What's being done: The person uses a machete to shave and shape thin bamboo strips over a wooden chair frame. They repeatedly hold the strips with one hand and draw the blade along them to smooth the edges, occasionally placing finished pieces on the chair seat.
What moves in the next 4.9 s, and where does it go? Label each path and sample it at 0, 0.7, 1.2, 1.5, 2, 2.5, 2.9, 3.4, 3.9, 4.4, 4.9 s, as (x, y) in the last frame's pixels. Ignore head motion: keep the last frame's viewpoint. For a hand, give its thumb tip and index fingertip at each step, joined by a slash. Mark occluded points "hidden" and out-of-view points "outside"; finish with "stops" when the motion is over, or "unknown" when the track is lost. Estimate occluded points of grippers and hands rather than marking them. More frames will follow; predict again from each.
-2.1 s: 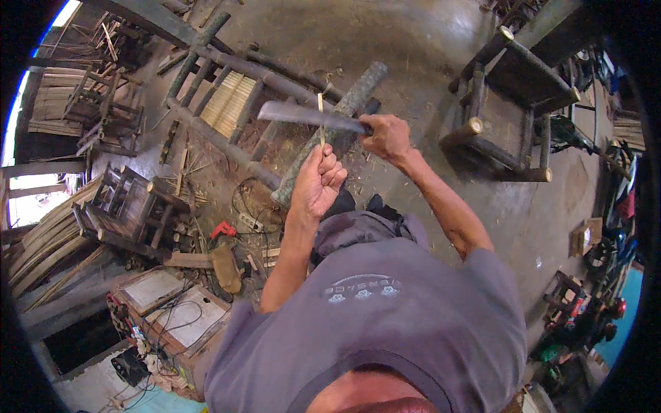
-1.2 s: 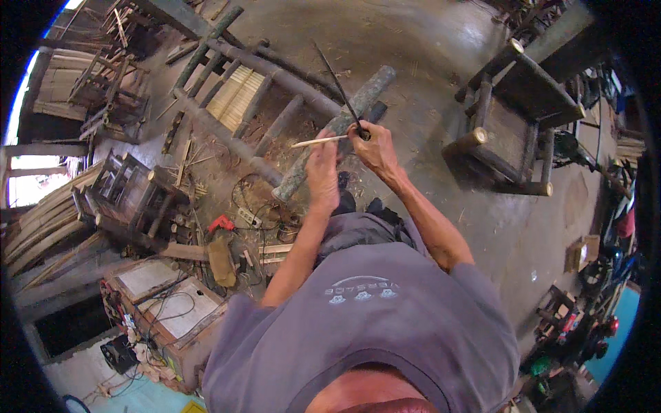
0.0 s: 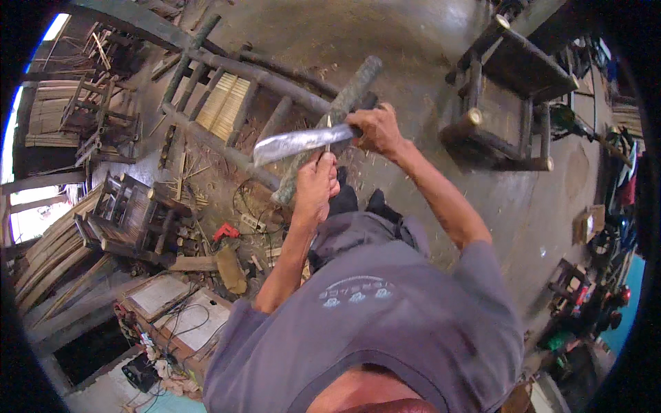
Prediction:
machete with dark handle: (315, 138) (403, 155) (395, 199) (359, 204) (354, 223) (345, 211) (345, 210) (349, 205) (347, 213) (348, 209) (354, 212)
short thin bamboo stick: (328, 139) (314, 87) (358, 129) (357, 137) (377, 115) (377, 108) (341, 151) (340, 153) (337, 155) (333, 155) (331, 152)
left hand: (329, 153)/(334, 161) (306, 89)/(323, 94) (350, 136)/(342, 135) (350, 142)/(350, 142) (369, 118)/(369, 118) (375, 112)/(375, 113) (338, 154)/(336, 152) (332, 153)/(331, 152) (330, 152)/(332, 153) (326, 154)/(328, 152) (324, 131)/(322, 117)
right hand: (354, 141)/(350, 127) (392, 165)/(394, 168) (374, 206)/(388, 209) (341, 207)/(337, 211) (333, 217)/(333, 222) (329, 205)/(328, 210) (328, 206)/(327, 209) (328, 202)/(329, 209) (340, 199)/(343, 207) (345, 198)/(349, 210) (353, 203)/(360, 217)

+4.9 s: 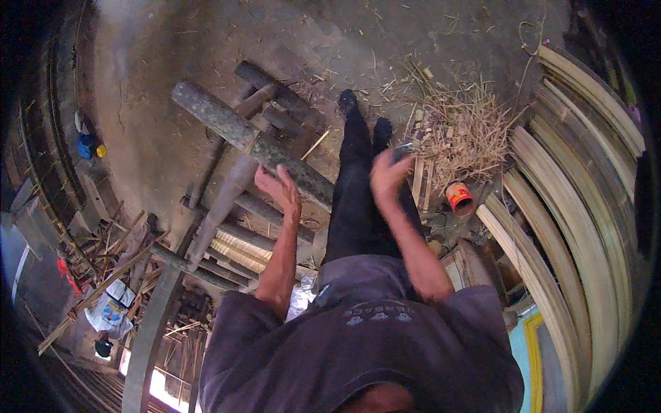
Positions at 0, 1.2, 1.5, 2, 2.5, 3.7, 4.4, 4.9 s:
machete with dark handle: (405, 150) (424, 124) (358, 169) (381, 141) (419, 123) (380, 133) (300, 153) (308, 161)
left hand: (283, 165)/(262, 164) (275, 153)/(269, 165) (275, 153)/(271, 164) (276, 154)/(272, 165) (276, 153)/(270, 165) (276, 153)/(271, 165) (275, 158)/(271, 164) (273, 159)/(270, 165)
right hand: (392, 149)/(414, 143) (405, 136)/(416, 128) (354, 186)/(367, 169) (376, 158)/(389, 148) (400, 133)/(409, 134) (362, 175)/(372, 165) (316, 181)/(323, 175) (315, 173)/(320, 183)

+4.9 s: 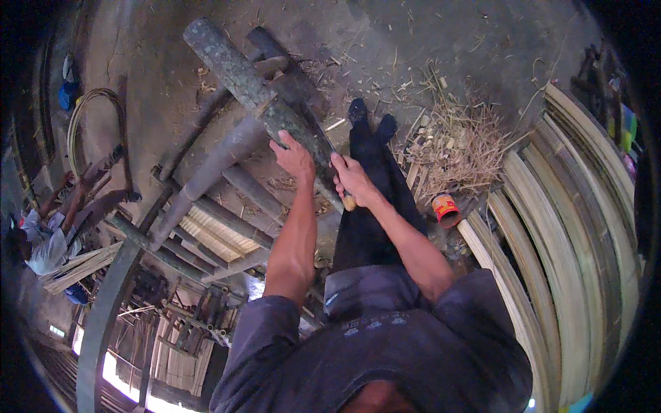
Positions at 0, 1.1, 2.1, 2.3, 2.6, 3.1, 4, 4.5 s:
machete with dark handle: (322, 139) (332, 161) (355, 150) (411, 125) (480, 114) (415, 197) (484, 155) (390, 206)
short thin bamboo stick: (334, 126) (348, 121) (366, 100) (388, 127) (393, 149) (453, 257) (472, 370) (475, 358)
left hand: (282, 130)/(272, 138) (341, 121)/(342, 112) (353, 96)/(352, 97) (366, 133)/(373, 130) (384, 161)/(393, 159) (434, 237)/(436, 225) (445, 324)/(447, 307) (433, 303)/(442, 294)
right hand: (330, 154)/(330, 167) (344, 168)/(339, 163) (364, 163)/(357, 162) (409, 157)/(406, 155) (460, 160)/(469, 139) (475, 212)/(477, 202) (508, 172)/(511, 155) (483, 191)/(490, 184)

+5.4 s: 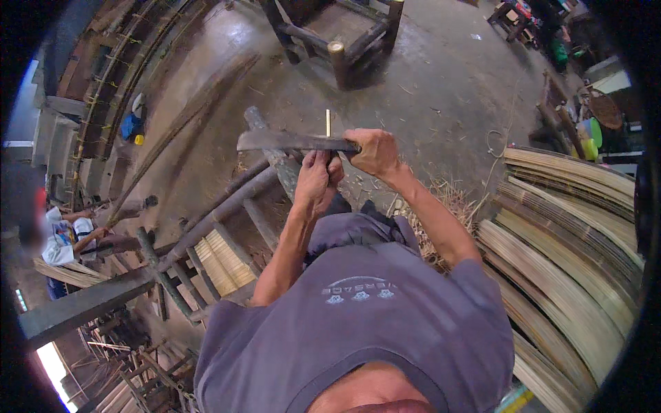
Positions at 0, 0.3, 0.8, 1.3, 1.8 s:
machete with dark handle: (306, 142) (354, 124) (331, 132) (375, 110) (344, 154)
short thin bamboo stick: (328, 128) (324, 136) (344, 121) (318, 147) (290, 130)
left hand: (324, 144)/(335, 154) (322, 149)/(331, 160) (337, 145)/(344, 155) (316, 147)/(317, 144) (292, 129)/(289, 136)
right hand: (358, 144)/(357, 137) (375, 121)/(376, 115) (369, 123)/(370, 115) (371, 128)/(377, 119) (335, 170)/(349, 167)

